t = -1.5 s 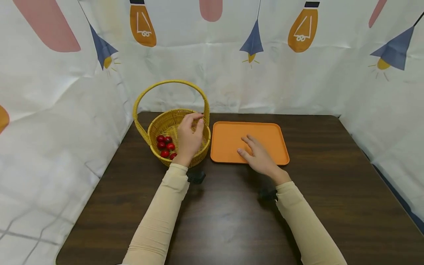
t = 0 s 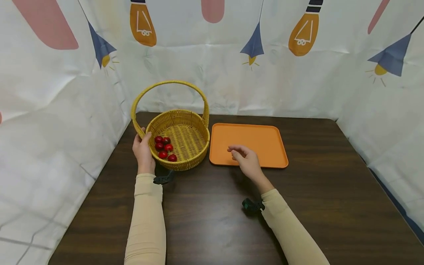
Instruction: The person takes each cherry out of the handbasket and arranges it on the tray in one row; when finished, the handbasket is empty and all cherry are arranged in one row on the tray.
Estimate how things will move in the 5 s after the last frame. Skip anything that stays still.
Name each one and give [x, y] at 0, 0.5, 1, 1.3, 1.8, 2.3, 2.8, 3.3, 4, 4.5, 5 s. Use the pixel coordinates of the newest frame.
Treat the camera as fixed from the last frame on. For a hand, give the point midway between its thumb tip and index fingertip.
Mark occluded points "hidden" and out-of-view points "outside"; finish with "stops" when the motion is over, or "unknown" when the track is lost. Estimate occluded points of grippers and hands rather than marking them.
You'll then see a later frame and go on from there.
red cherry: [172, 158] [172, 158] [172, 158] [172, 158] [172, 158] [174, 159] [174, 159] [173, 159] [179, 144] [192, 140] [215, 133]
left hand: [139, 129] [141, 133] [143, 136] stops
right hand: [224, 150] [200, 138] [178, 141] [174, 143] [166, 154] [166, 161] [166, 163] [166, 164] [170, 146] [183, 142] [207, 134]

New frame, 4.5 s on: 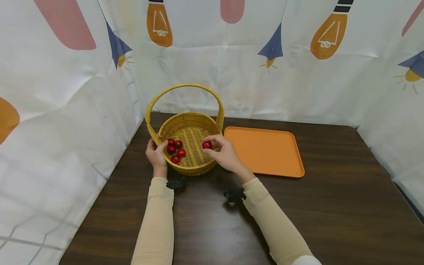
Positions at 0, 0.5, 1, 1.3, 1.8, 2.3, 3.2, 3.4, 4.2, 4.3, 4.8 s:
red cherry: [207, 145] [230, 139] [238, 143] [236, 147] [232, 148] stops
right hand: [196, 146] [221, 138] [230, 143] [228, 148] [225, 148] [224, 149] [225, 145] [231, 139] [187, 144] [183, 146] [173, 150]

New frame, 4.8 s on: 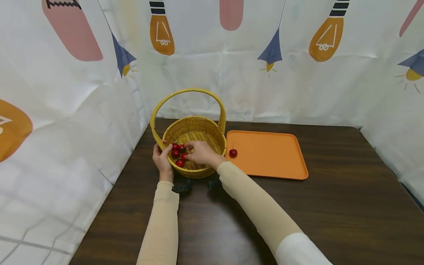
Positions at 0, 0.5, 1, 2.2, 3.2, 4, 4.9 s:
red cherry: [185, 157] [186, 160] [192, 154] [227, 143] [253, 144] hidden [282, 150]
right hand: [177, 153] [178, 161] [182, 156] [220, 144] [243, 145] [277, 138] [277, 147]

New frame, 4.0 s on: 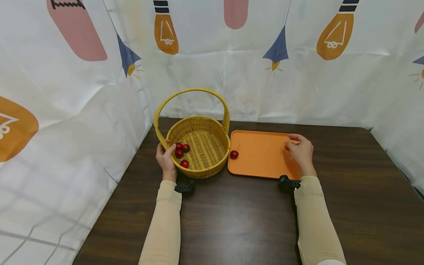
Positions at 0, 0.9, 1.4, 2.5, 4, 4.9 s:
red cherry: hidden [287, 151] [277, 149] [246, 154] [243, 156] [243, 156]
right hand: [283, 139] [282, 148] [272, 148] [239, 152] [238, 143] [185, 157]

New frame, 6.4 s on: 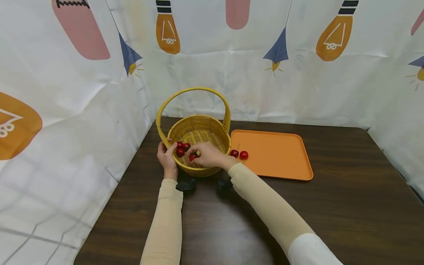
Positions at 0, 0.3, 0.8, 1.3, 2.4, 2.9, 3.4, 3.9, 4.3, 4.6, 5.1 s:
red cherry: [193, 158] [201, 153] [219, 146] [236, 145] [260, 149] [257, 153] [253, 156] stops
right hand: [182, 160] [190, 155] [209, 146] [229, 145] [253, 149] [251, 152] [247, 155] [248, 154] [250, 151] [253, 143] [221, 144]

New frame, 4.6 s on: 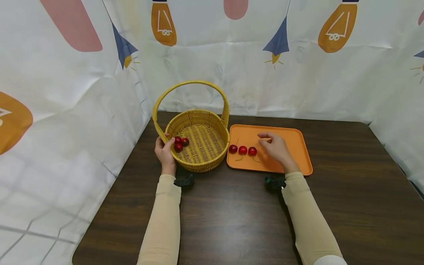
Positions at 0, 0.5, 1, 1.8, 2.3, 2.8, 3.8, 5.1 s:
red cherry: [185, 141] [185, 141] [185, 141] [185, 141] [185, 145] [189, 147] [204, 143] [254, 146]
right hand: [252, 138] [219, 140] [191, 141] [178, 139] [176, 147] [179, 151] [194, 145] [246, 146]

